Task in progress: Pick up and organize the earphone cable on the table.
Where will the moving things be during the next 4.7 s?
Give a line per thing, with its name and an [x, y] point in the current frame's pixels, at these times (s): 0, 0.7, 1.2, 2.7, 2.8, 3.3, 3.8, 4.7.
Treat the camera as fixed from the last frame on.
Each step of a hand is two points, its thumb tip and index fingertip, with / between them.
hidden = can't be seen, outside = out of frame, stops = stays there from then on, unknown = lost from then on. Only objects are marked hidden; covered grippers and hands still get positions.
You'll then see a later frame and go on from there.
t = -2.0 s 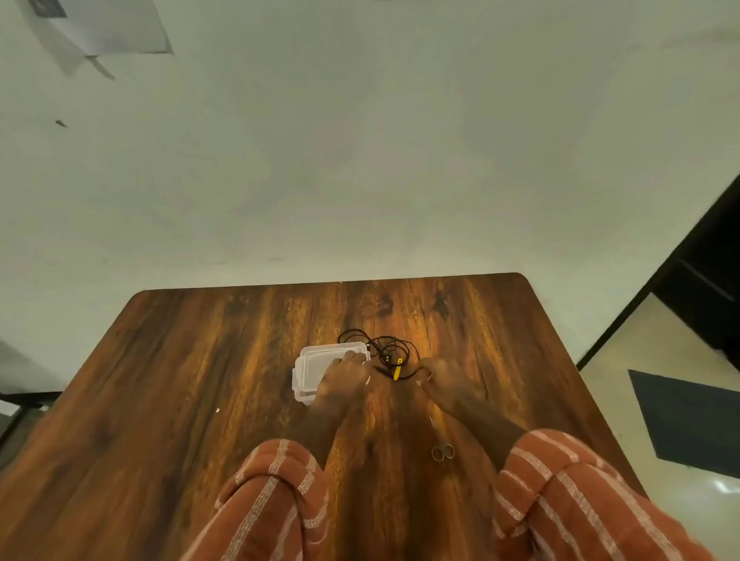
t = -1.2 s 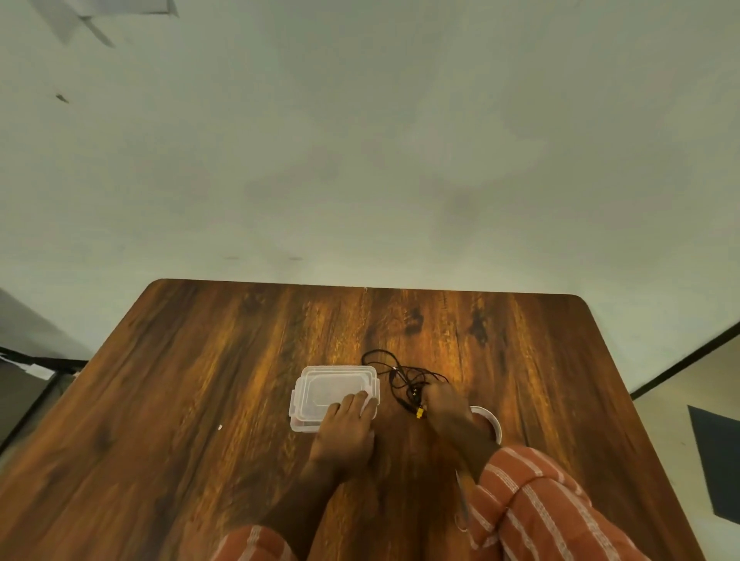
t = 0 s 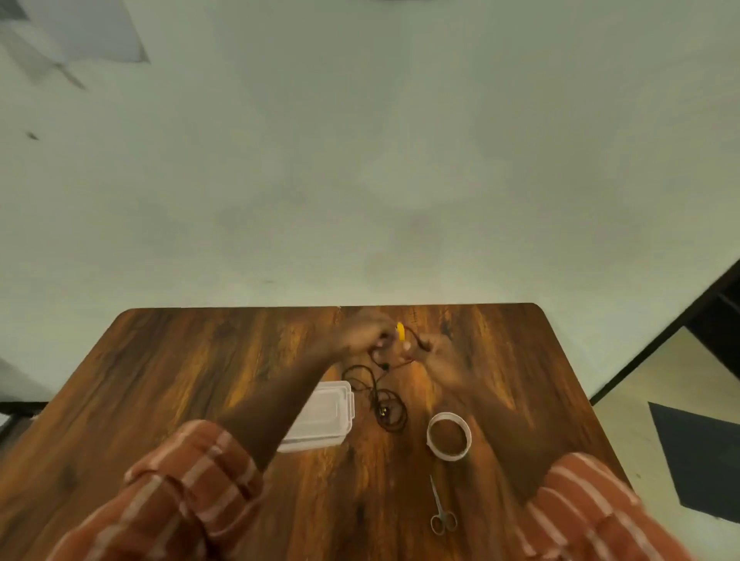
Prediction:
black earphones with yellow tag: [387, 370] [409, 123] [289, 187] [383, 225] [368, 218] [318, 75] [269, 83] [394, 132]
left hand: [392, 332]/[392, 346] outside/[325, 39] outside [302, 138]/[380, 192] [272, 56]/[355, 117] unknown
right hand: [399, 349]/[403, 364] [389, 27]/[373, 63] [283, 213]/[258, 225] [387, 117]/[366, 137] [372, 148]/[375, 170] unknown

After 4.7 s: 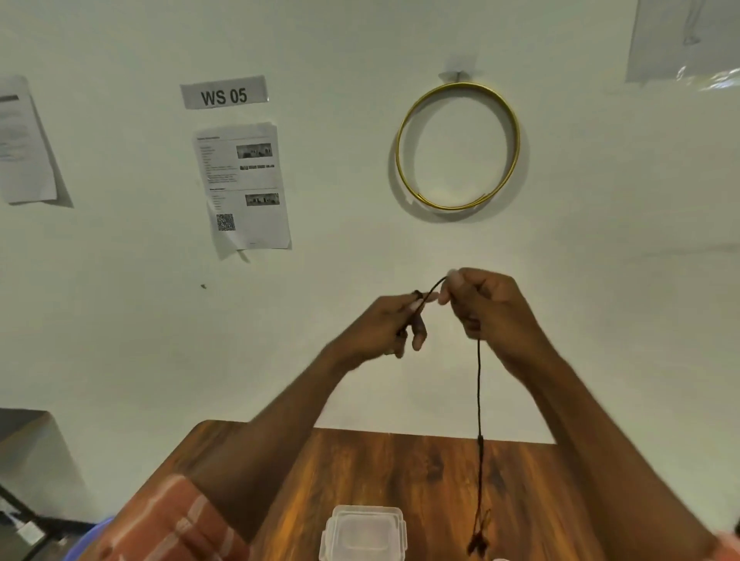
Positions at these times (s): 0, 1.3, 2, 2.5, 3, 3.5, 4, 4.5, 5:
black earphones with yellow tag: [453, 307] [418, 342] [422, 374] [376, 361] [413, 428] [413, 458] outside outside outside
left hand: [420, 299]/[437, 305] [386, 320]/[433, 320] [405, 366]/[428, 375] [357, 294]/[384, 297] [405, 389]/[433, 417] [402, 425]/[413, 443] outside outside outside
right hand: [448, 269]/[443, 297] [452, 297]/[441, 313] [467, 341]/[455, 343] [400, 419]/[388, 422] [420, 386]/[410, 391] [423, 426]/[412, 442] outside outside outside

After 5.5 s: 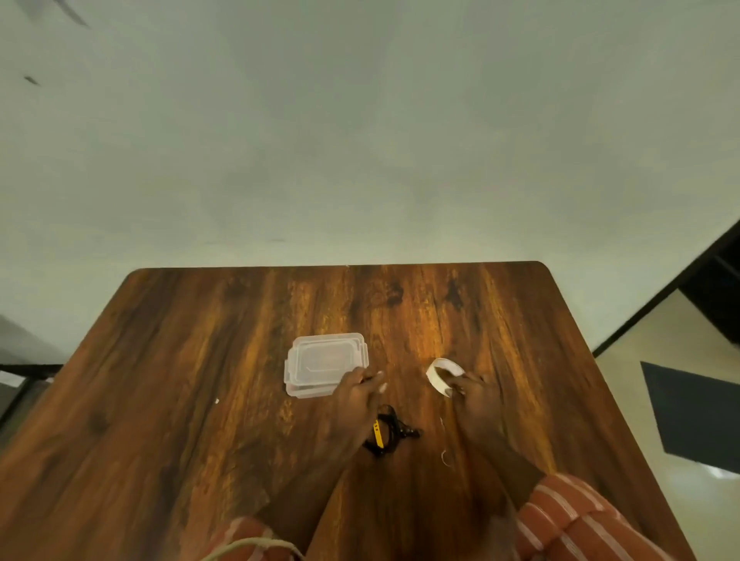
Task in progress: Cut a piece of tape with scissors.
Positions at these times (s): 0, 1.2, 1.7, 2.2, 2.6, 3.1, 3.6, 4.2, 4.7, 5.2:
roll of white tape: [446, 377] [373, 322] [375, 369] [374, 357] [373, 362] [369, 366] [376, 372] [381, 370] [386, 359] [398, 346]
small metal scissors: [446, 449] [446, 449] [446, 449] [442, 451] [449, 462] [450, 464] [448, 468] [457, 475] [448, 433] [435, 420]
left hand: [381, 383]/[383, 370] [344, 301]/[344, 302] [347, 335]/[346, 325] [338, 326]/[339, 322] [335, 323]/[337, 326] [330, 328]/[332, 331] [335, 334]/[335, 335] [340, 340]/[340, 333] [340, 330]/[340, 324] [344, 315]/[345, 312]
right hand: [451, 391]/[443, 379] [371, 320]/[368, 313] [443, 465]/[444, 444] [448, 463]/[443, 445] [443, 473]/[443, 444] [441, 478]/[440, 457] [451, 489]/[445, 470] [467, 483]/[463, 470] [439, 437]/[427, 416] [422, 406]/[415, 378]

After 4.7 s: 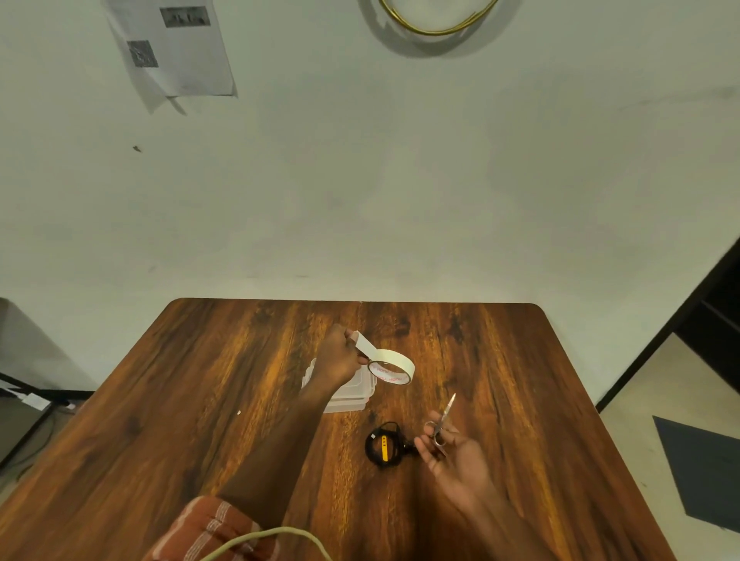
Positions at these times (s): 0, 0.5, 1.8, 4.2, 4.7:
roll of white tape: [392, 367] [403, 354] [417, 336] [414, 408] [428, 439]
small metal scissors: [442, 423] [428, 400] [394, 359] [472, 473] [472, 473]
left hand: [355, 340]/[355, 335] [360, 326]/[360, 325] [367, 308]/[369, 309] [390, 373]/[391, 366] [384, 370]/[386, 357]
right hand: [437, 435]/[426, 417] [421, 400]/[415, 375] [383, 353]/[366, 365] [439, 410]/[447, 406] [425, 425]/[423, 412]

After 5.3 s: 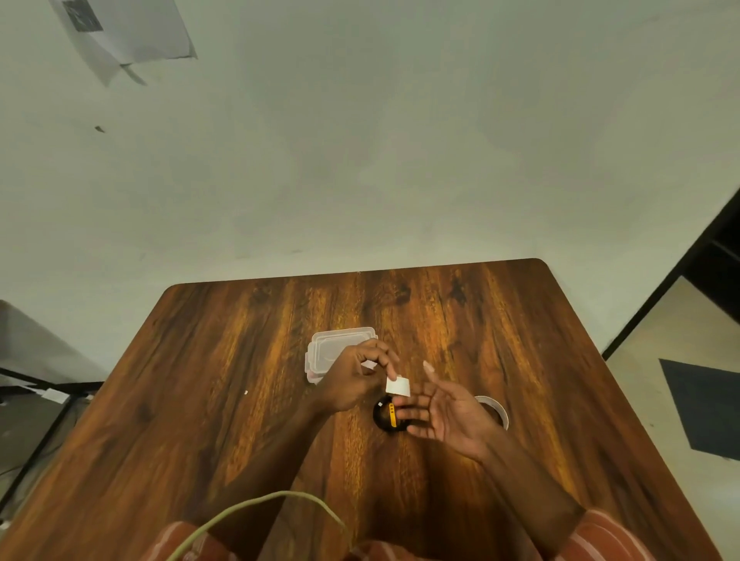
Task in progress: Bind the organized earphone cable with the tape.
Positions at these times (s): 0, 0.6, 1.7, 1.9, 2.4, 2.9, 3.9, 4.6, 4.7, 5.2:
black earphones with yellow tag: [390, 414] [390, 414] [398, 390] [402, 384] [398, 376] [395, 377] [390, 358] [368, 374] [368, 375] [370, 370]
piece of white tape: [398, 386] [450, 415] [426, 421] [410, 403] [397, 384] [391, 358] [388, 346] [367, 348] [368, 351] [380, 345]
left hand: [383, 379]/[394, 381] [375, 402]/[373, 398] [398, 394]/[403, 402] [403, 383]/[409, 391] [384, 394]/[393, 356] [391, 359]/[398, 372] [385, 353]/[397, 332] [368, 344]/[369, 363] [371, 348]/[367, 365] [363, 344]/[368, 344]
right hand: [423, 371]/[399, 392] [455, 417]/[455, 417] [427, 423]/[427, 421] [413, 405]/[413, 403] [399, 402]/[393, 384] [391, 355]/[398, 344] [399, 341]/[411, 319] [369, 350]/[364, 336] [371, 353]/[369, 346] [379, 345]/[368, 350]

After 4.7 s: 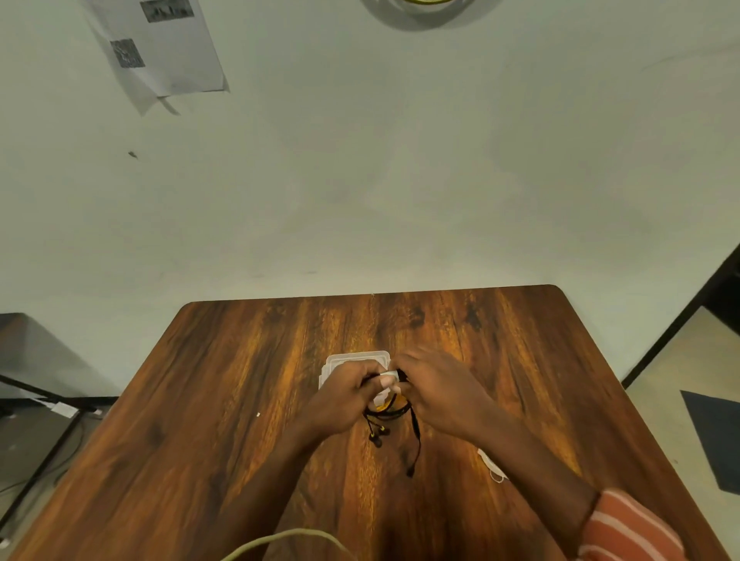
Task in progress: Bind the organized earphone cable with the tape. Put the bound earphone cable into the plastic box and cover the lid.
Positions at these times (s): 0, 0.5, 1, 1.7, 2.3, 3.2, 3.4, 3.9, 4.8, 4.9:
black earphones with yellow tag: [390, 405] [389, 398] [414, 378] [421, 379] [367, 407] [366, 412] [359, 411] [355, 404] [356, 412] [354, 409]
piece of white tape: [390, 379] [400, 372] [427, 363] [433, 362] [375, 392] [376, 396] [369, 396] stops
clear plastic lid: [353, 371] [353, 371] [353, 371] [353, 365] [231, 420] [244, 428] [245, 431] [248, 436] [252, 444] [254, 446]
left hand: [393, 376]/[389, 393] [382, 370]/[387, 371] [356, 409]/[360, 344] [369, 401]/[344, 363] [265, 445]/[213, 412] [274, 453]/[220, 417] [275, 456]/[226, 416] [277, 458]/[224, 421] [279, 468]/[221, 433] [283, 469]/[222, 435]
right hand: [393, 381]/[391, 374] [398, 373]/[387, 377] [425, 361]/[418, 371] [430, 361]/[422, 372] [374, 394]/[364, 399] [374, 401]/[366, 401] [369, 401]/[361, 403] [367, 394]/[358, 395] [367, 403]/[360, 405] [366, 400]/[359, 403]

